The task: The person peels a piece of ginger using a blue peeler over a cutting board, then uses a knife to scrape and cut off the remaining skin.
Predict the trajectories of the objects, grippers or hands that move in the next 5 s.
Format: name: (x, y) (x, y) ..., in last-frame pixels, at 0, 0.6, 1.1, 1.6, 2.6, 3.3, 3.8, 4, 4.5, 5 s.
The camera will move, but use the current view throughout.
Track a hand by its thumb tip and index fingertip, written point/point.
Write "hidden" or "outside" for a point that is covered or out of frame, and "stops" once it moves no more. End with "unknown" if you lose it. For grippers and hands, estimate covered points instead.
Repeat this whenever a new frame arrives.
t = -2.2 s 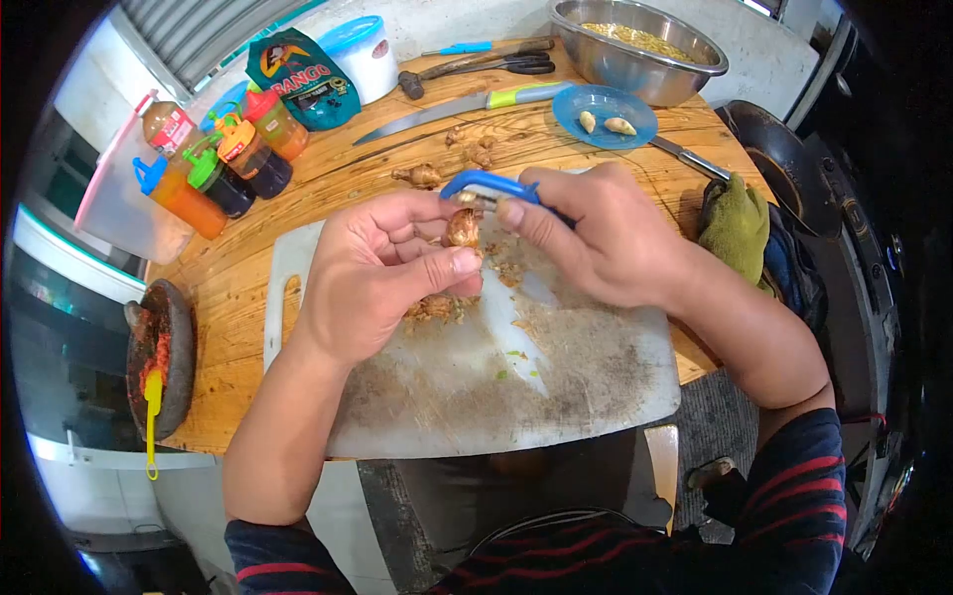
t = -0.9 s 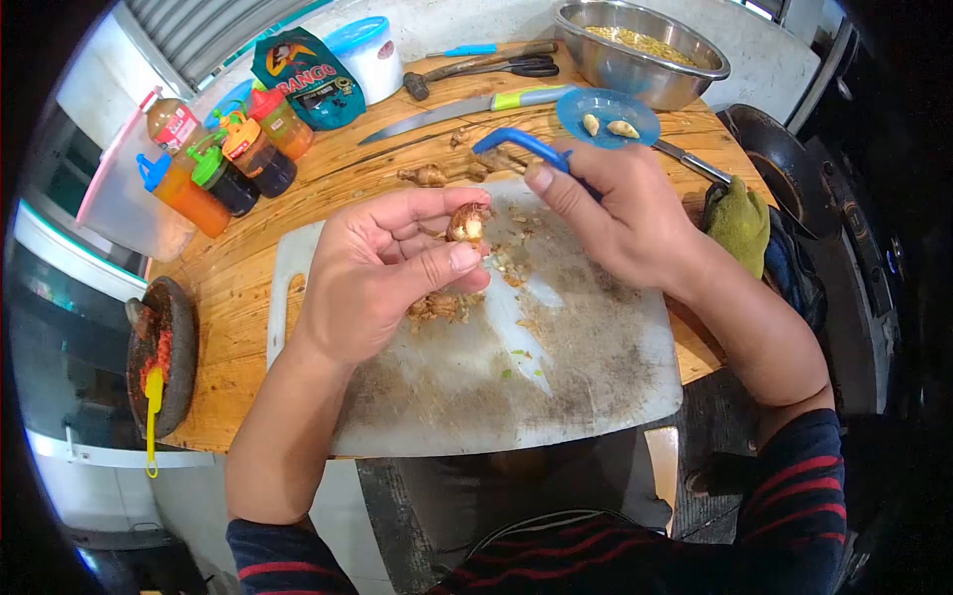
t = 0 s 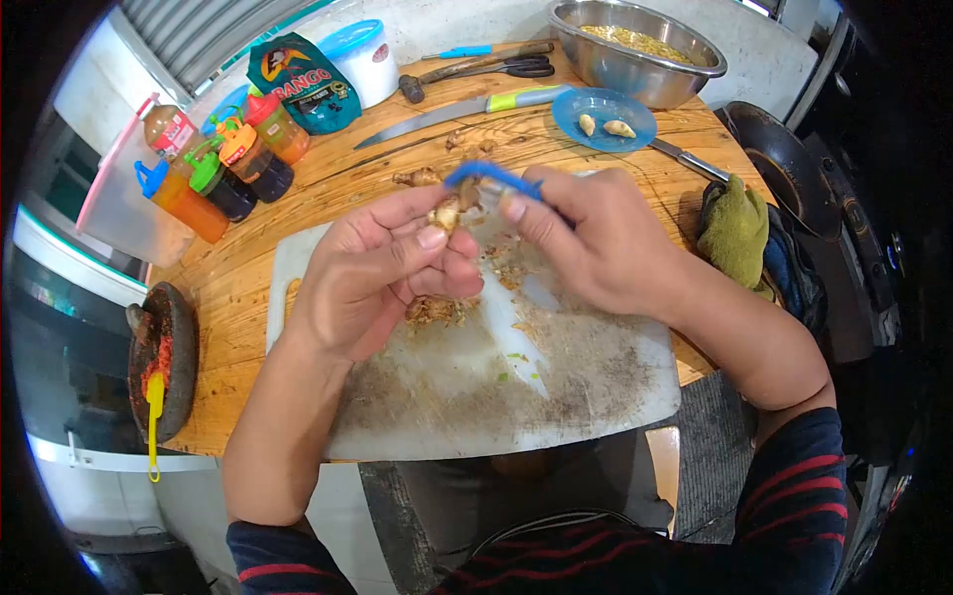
blue peeler: (527, 187) (519, 198) (517, 216) (516, 209) (521, 195) (516, 218) (521, 213) (522, 201) (527, 194) (522, 205)
small piece of ginger: (445, 217) (450, 218) (455, 233) (456, 228) (453, 220) (457, 236) (460, 231) (455, 222) stops
right hand: (512, 206)/(549, 220) (502, 221)/(537, 236) (503, 232)/(529, 238) (499, 231)/(528, 244) (500, 219)/(530, 233) (495, 241)/(525, 248) (502, 229)/(525, 240) (506, 219)/(528, 232) (508, 211)/(533, 228) (506, 221)/(534, 232)

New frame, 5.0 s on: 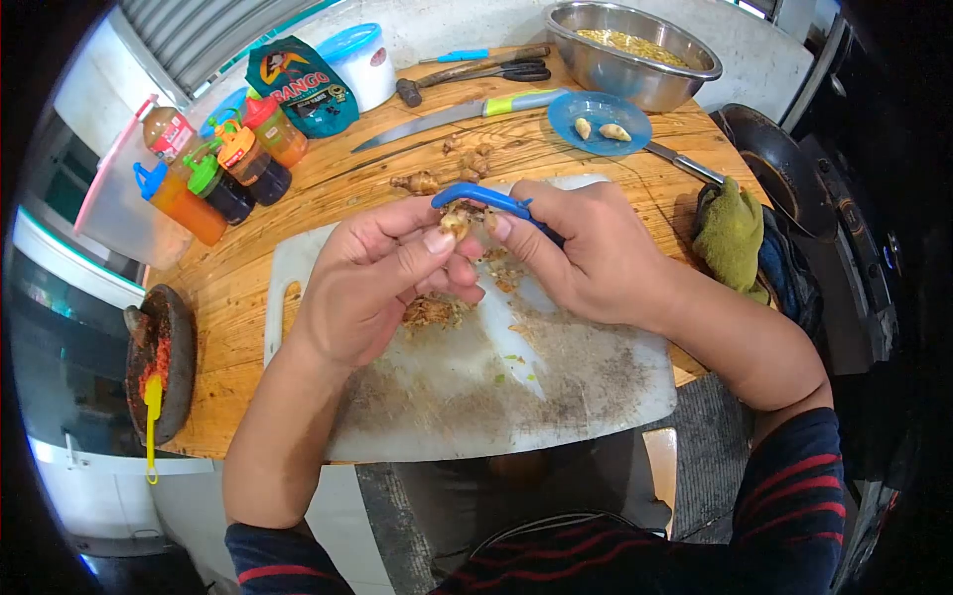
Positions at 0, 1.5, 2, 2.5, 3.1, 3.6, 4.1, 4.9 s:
left hand: (434, 227)/(470, 212) (453, 243)/(465, 210) (459, 248)/(463, 204) (458, 244)/(458, 205) (456, 249)/(451, 218) (462, 250)/(449, 207) (456, 249)/(451, 215) (444, 227)/(454, 202)
right hand: (503, 224)/(530, 234) (498, 241)/(513, 235) (496, 239)/(479, 206) (494, 240)/(468, 196) (490, 239)/(466, 182) (494, 225)/(464, 193) (499, 238)/(464, 192) (505, 232)/(473, 197)

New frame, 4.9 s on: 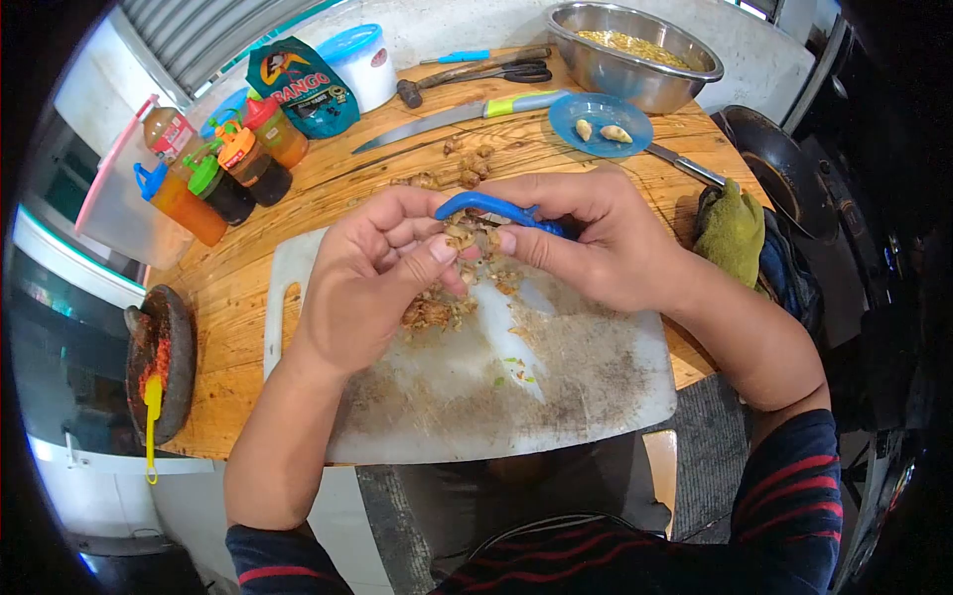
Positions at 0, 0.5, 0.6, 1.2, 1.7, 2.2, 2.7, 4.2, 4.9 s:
blue peeler: (523, 217) (524, 228) (525, 228) (532, 209) (525, 217) (531, 195) (529, 227) (538, 198) (523, 231)
left hand: (443, 230)/(453, 205) (450, 248)/(435, 234) (450, 250)/(446, 241) (443, 239)/(449, 218) (448, 247)/(437, 217) (456, 243)/(445, 193) (454, 247)/(445, 204) (449, 236)/(455, 189) (466, 250)/(446, 212)
right hand: (505, 235)/(472, 200) (505, 261)/(470, 233) (503, 259)/(468, 232) (507, 233)/(478, 193) (498, 244)/(464, 206) (507, 217)/(494, 214) (503, 238)/(487, 202) (510, 217)/(488, 170) (495, 250)/(477, 209)

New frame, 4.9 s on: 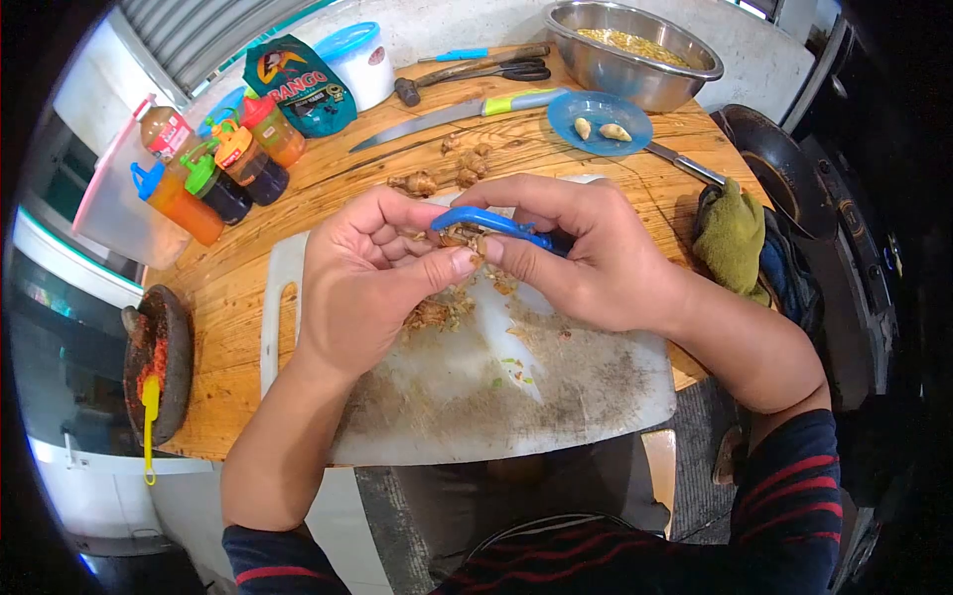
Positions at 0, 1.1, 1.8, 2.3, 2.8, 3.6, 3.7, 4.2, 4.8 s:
blue peeler: (520, 231) (520, 224) (529, 211) (524, 207) (525, 199) (520, 223) (530, 198) stops
small piece of ginger: (459, 241) (454, 236) (463, 231) (463, 224) (458, 224) (456, 241) (452, 229) (450, 225) (450, 221)
left hand: (462, 250)/(442, 212) (461, 258)/(440, 225) (463, 249)/(446, 219) (465, 247)/(446, 205) (464, 243)/(457, 199) (461, 251)/(456, 218) (456, 252)/(450, 209) (451, 241)/(446, 211) (443, 235)/(442, 212)
right hand: (491, 250)/(473, 208) (491, 248)/(481, 253) (499, 238)/(494, 255) (503, 229)/(500, 214) (499, 223)/(506, 203) (509, 244)/(522, 223) (517, 221)/(531, 203) stops

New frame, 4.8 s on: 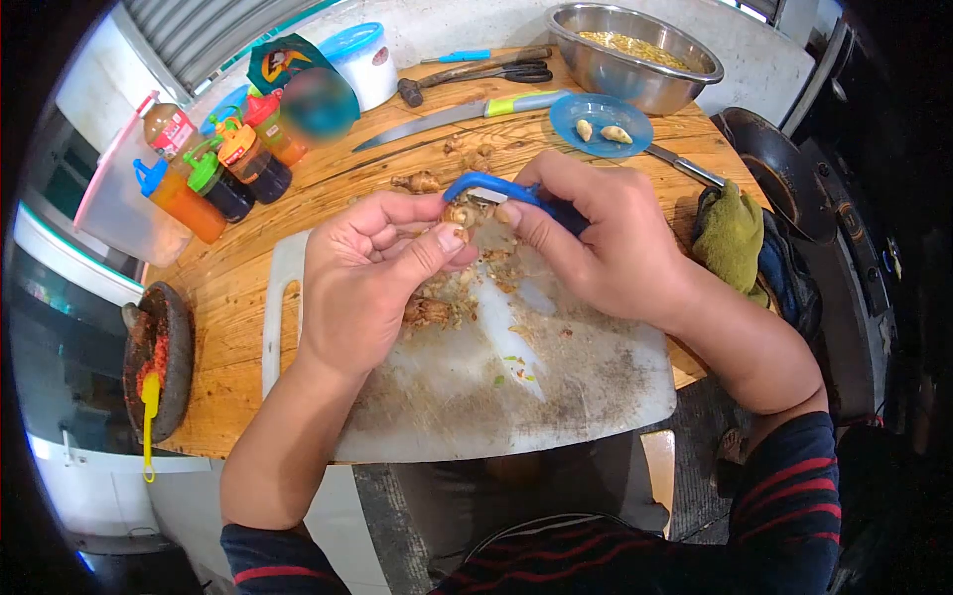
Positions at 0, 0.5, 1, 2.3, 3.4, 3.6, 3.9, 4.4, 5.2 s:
blue peeler: (530, 196) (525, 197) (528, 202) (547, 180) (537, 194) (565, 157) (532, 216) stops
left hand: (448, 233)/(447, 209) (432, 218)/(446, 195) (445, 221)/(453, 194) (427, 214)/(462, 195) (436, 224)/(460, 199) (445, 233)/(469, 206) (444, 224)/(467, 195) (444, 229)/(471, 199) (452, 244)/(469, 207)
right hand: (516, 217)/(538, 206) (509, 212)/(522, 212) (514, 217)/(523, 204) (525, 194)/(542, 183) (516, 215)/(520, 194) (533, 176)/(544, 165) (510, 232)/(520, 215) (514, 232)/(519, 217) (519, 231)/(529, 213)

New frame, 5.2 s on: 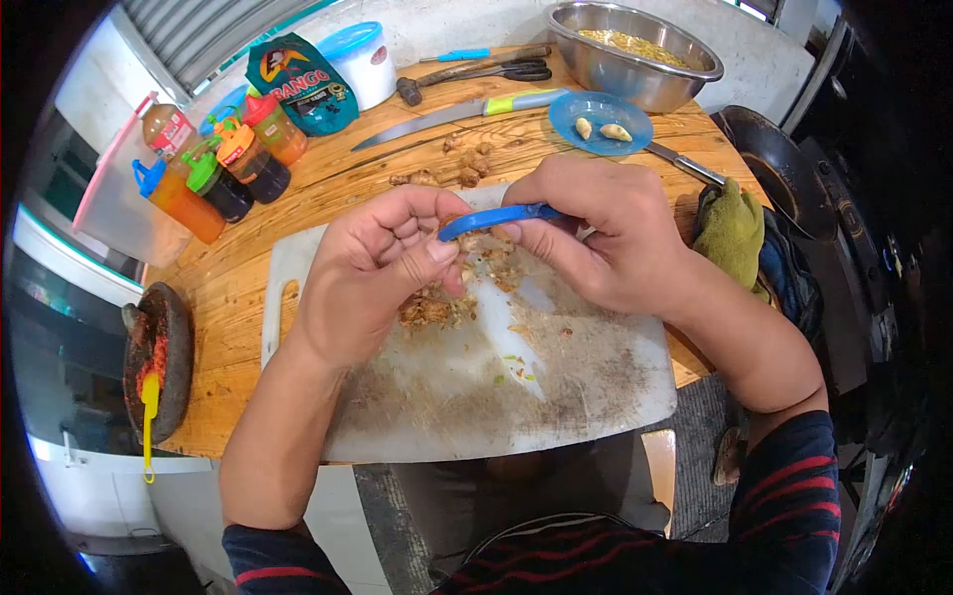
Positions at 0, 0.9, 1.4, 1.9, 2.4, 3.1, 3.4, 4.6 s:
blue peeler: (533, 211) (547, 185) (535, 219) (543, 177) (517, 217) (519, 159) (520, 185) (515, 209)
small piece of ginger: (454, 234) (474, 246) (472, 249) (472, 239) (413, 185) (431, 202) (448, 212) (458, 218)
left hand: (451, 243)/(468, 205) (457, 251)/(467, 213) (462, 254)/(468, 225) (467, 249)/(473, 220) (404, 189)/(407, 161) (419, 202)/(437, 167) (432, 214)/(449, 174) (444, 224)/(465, 201)
right hand: (518, 230)/(528, 212) (522, 213)/(533, 196) (514, 228)/(530, 211) (524, 194)/(543, 186) (533, 215)/(532, 203) (516, 182)/(524, 174) (506, 205)/(512, 194) (497, 225)/(475, 185)

